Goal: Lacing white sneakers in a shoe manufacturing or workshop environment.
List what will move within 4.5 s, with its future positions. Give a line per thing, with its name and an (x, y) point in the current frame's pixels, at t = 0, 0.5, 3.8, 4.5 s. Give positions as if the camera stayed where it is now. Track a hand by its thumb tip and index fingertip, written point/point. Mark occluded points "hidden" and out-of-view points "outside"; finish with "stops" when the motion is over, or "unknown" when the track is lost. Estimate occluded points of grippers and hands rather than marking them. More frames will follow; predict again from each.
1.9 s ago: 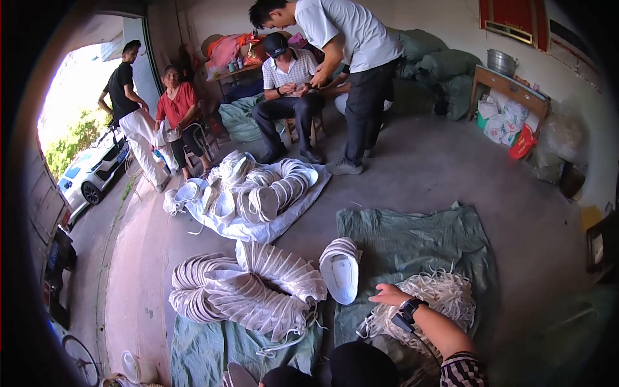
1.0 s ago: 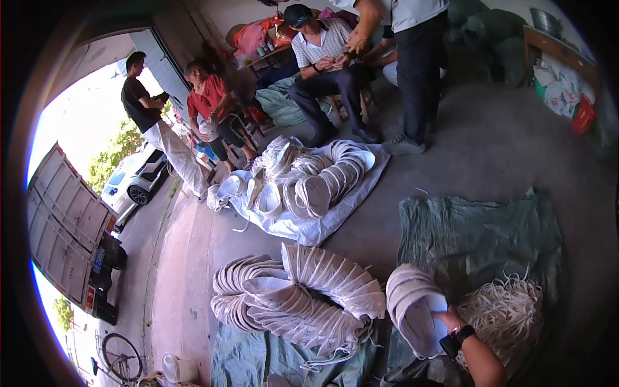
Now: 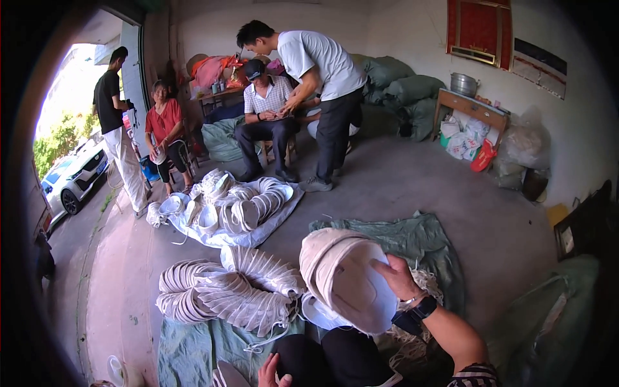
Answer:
nested stack of white sneaker uppers: (346, 279) (278, 354) (303, 360) (310, 361)
left hand: (292, 375)/(277, 354) (245, 349)/(262, 334) (258, 343)/(276, 338) (272, 334)/(281, 331)
right hand: (379, 267)/(375, 263) (322, 359)/(313, 355) (547, 362)/(542, 369) (305, 335)/(305, 321)

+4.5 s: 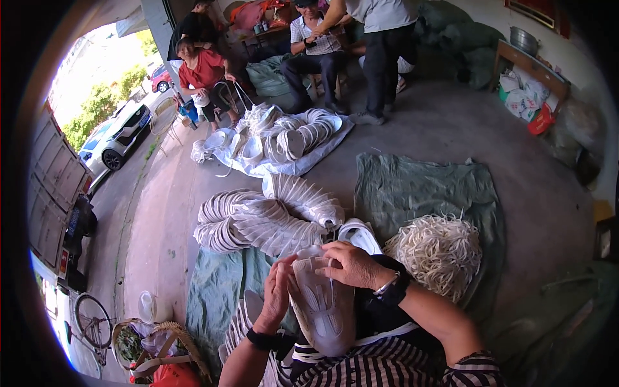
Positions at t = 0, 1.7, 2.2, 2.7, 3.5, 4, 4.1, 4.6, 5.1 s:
nested stack of white sneaker uppers: (322, 302) (315, 293) (331, 285) (321, 281) stops
white shoelace: hidden hidden hidden (392, 336) (460, 298) (441, 284) (438, 282) (420, 269) hidden
left hand: (288, 267)/(299, 265) (322, 297)/(304, 268) (330, 297)/(320, 264) (392, 339)/(399, 322) (287, 363)/(295, 360) (334, 334)/(334, 332) (333, 327)/(333, 325) (312, 320)/(314, 321) (338, 321)/(342, 315)
right hand: (322, 272)/(325, 257) (383, 301)/(384, 283) (407, 304)/(405, 304) (404, 338)/(400, 338) (468, 284)/(467, 288) (348, 335)/(332, 321) (355, 319)/(345, 317) (452, 250)/(453, 250) (343, 307)/(333, 303)

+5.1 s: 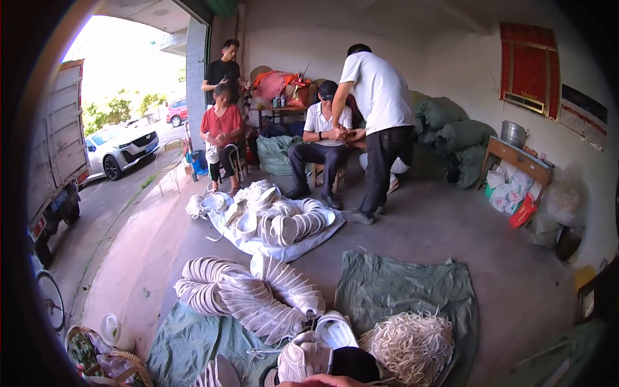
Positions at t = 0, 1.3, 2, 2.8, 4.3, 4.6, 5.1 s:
nested stack of white sneaker uppers: (304, 360) (314, 371) (312, 373) (315, 371) (314, 365) (314, 358) (313, 356)
white shoelace: hidden (306, 354) (310, 360) (331, 382) (332, 384) (334, 383) (336, 379)
left hand: outside (308, 373)/(297, 348) (318, 381)/(298, 354) (312, 383)/(309, 359) outside/(320, 382) outside/(317, 379) (294, 369)/(295, 365)
right hand: (325, 381)/(316, 377) (313, 360)/(311, 359) (317, 366)/(313, 361) (334, 380)/(335, 378) (334, 380)/(336, 374) (329, 380)/(330, 377) (334, 375)/(333, 372)

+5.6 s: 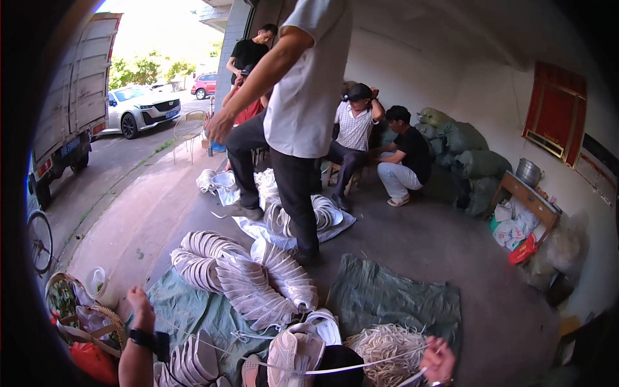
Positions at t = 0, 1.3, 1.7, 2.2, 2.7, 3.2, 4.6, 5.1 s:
nested stack of white sneaker uppers: (294, 358) (292, 360) (293, 359) (289, 358) (290, 356) (291, 351) (296, 344) (292, 356)
white shoelace: (324, 371) (316, 377) (316, 381) (311, 382) outside (312, 383) hidden (310, 385)
left hand: (132, 286)/(134, 288) (313, 355)/(313, 360) (311, 373)/(302, 374) (303, 371)/(300, 369) (308, 376)/(301, 372) (310, 373)/(303, 370) (315, 368)/(309, 366) (307, 369)/(303, 367)
right hand: (442, 342)/(437, 345) (324, 375)/(324, 364) (326, 375)/(326, 375) (317, 376)/(320, 378) (314, 381)/(317, 381) (316, 373)/(319, 373) (317, 376)/(317, 375) (315, 380)/(313, 382)

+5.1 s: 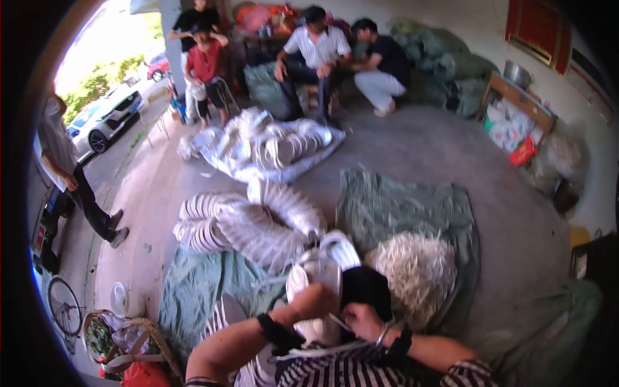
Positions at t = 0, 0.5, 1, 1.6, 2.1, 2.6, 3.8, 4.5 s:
nested stack of white sneaker uppers: (315, 295) (317, 297) (315, 298) (315, 292) (313, 283) (309, 279) (315, 315) (317, 302)
white shoelace: (339, 322) (339, 326) (343, 336) hidden hidden hidden (338, 348) (329, 314)
left hand: (332, 305)/(328, 304) (334, 305)/(327, 312) (328, 318)/(328, 318) (332, 319)/(334, 314) (333, 306)/(327, 305) (327, 307)/(328, 307) (312, 313)/(312, 309) (308, 322)/(308, 320)
right hand: (344, 316)/(342, 319) (340, 316)/(341, 320) (340, 314)/(339, 312) (341, 307)/(338, 300) (340, 311)/(340, 301) (338, 315)/(339, 308) (272, 186)/(275, 167) (349, 300)/(342, 302)

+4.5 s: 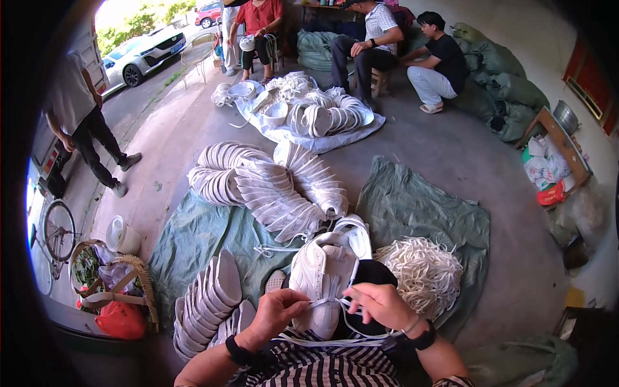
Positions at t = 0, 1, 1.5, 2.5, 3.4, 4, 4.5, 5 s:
nested stack of white sneaker uppers: (319, 285) (323, 280) (323, 268) (326, 260) (329, 248) (328, 252) (322, 255) (324, 265)
white shoelace: (329, 302) (322, 298) hidden hidden hidden hidden (319, 255) (393, 245)
left hand: (304, 304)/(304, 301) (314, 300)/(307, 302) (314, 297)/(305, 295) (323, 299)/(319, 294) (322, 263)/(329, 262) (326, 266)/(332, 271) (326, 280)/(326, 262) (322, 312)/(324, 277)
right hand: (356, 293)/(347, 293) (325, 290)/(323, 307) (322, 293)/(317, 302) (323, 278)/(326, 275) (323, 262)/(317, 262) (319, 257)/(313, 253) (324, 256)/(318, 255) (475, 158)/(472, 162)

